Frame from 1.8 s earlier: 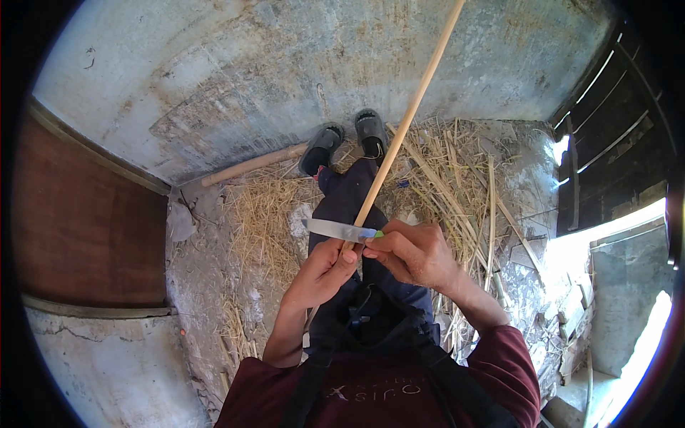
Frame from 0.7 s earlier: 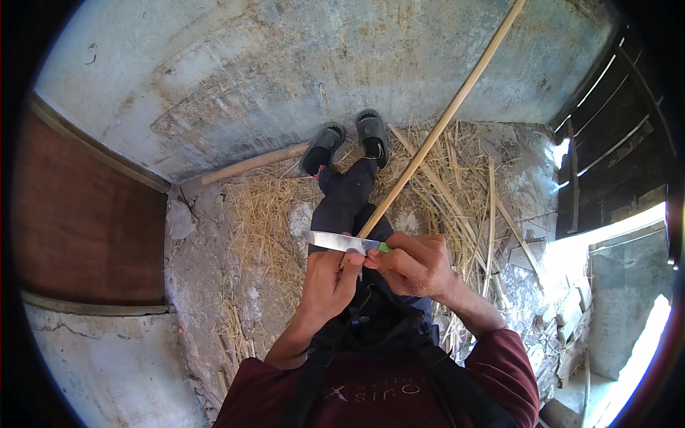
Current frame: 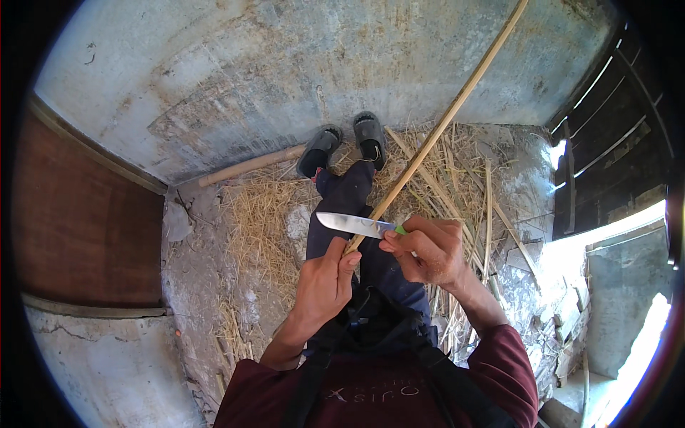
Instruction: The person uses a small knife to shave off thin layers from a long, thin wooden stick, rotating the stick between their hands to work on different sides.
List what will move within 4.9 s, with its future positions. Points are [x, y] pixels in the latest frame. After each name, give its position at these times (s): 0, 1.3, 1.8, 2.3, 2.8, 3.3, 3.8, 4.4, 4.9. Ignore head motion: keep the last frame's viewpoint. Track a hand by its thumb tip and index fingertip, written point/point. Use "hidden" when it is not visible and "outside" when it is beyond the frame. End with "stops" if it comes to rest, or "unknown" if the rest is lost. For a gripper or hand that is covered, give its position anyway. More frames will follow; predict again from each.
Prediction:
long thin wooden stick: [442, 125] [405, 136] [429, 163] [394, 154] [438, 134] [445, 128] [438, 138] [434, 129] [443, 133]
small knife with green handle: [377, 229] [438, 168] [424, 207] [442, 189] [381, 228] [380, 244] [433, 191] [378, 242] [381, 242]
left hand: [357, 252]/[346, 258] [353, 248]/[356, 263] [365, 255]/[364, 269] [342, 237]/[351, 255] [362, 244]/[371, 252] [368, 252]/[384, 250] [364, 260]/[364, 266] [362, 253]/[373, 256] [363, 257]/[365, 251]
right hand: [388, 238]/[400, 239] [437, 184]/[446, 179] [433, 218]/[439, 205] [444, 205]/[458, 198] [381, 245]/[398, 233] [380, 259]/[394, 249] [419, 207]/[436, 211] [377, 256]/[392, 249] [380, 254]/[396, 248]

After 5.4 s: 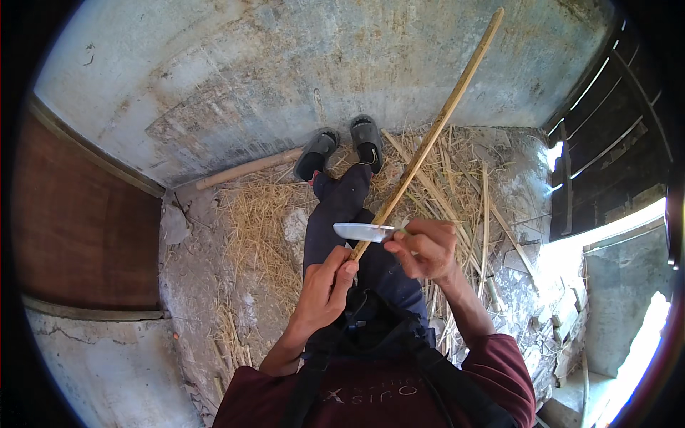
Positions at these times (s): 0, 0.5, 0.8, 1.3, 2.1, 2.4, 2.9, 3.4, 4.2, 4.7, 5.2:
long thin wooden stick: [432, 136] [399, 153] [399, 152] [410, 157] [374, 175] [349, 164] [396, 137] [419, 138] [413, 141] [413, 149] [421, 140]
small knife with green handle: [385, 233] [423, 177] [418, 182] [443, 134] [463, 235] [464, 247] [437, 177] [363, 234] [416, 186] [372, 229] [366, 239]
left hand: [353, 263]/[353, 267] [336, 267]/[337, 272] [337, 266]/[337, 271] [338, 275]/[337, 278] [326, 269]/[326, 274] [309, 259]/[315, 274] [342, 236]/[351, 251] [356, 246]/[361, 251] [352, 253]/[348, 258] [357, 254]/[353, 257] [359, 254]/[358, 247]
right hand: [388, 241]/[403, 238] [417, 188]/[429, 193] [414, 187]/[426, 191] [438, 146]/[452, 156] [494, 207]/[499, 211] [465, 256]/[469, 253] [437, 189]/[440, 187] [368, 251]/[375, 241] [416, 199]/[420, 200] [375, 242]/[384, 239] [369, 250]/[380, 248]

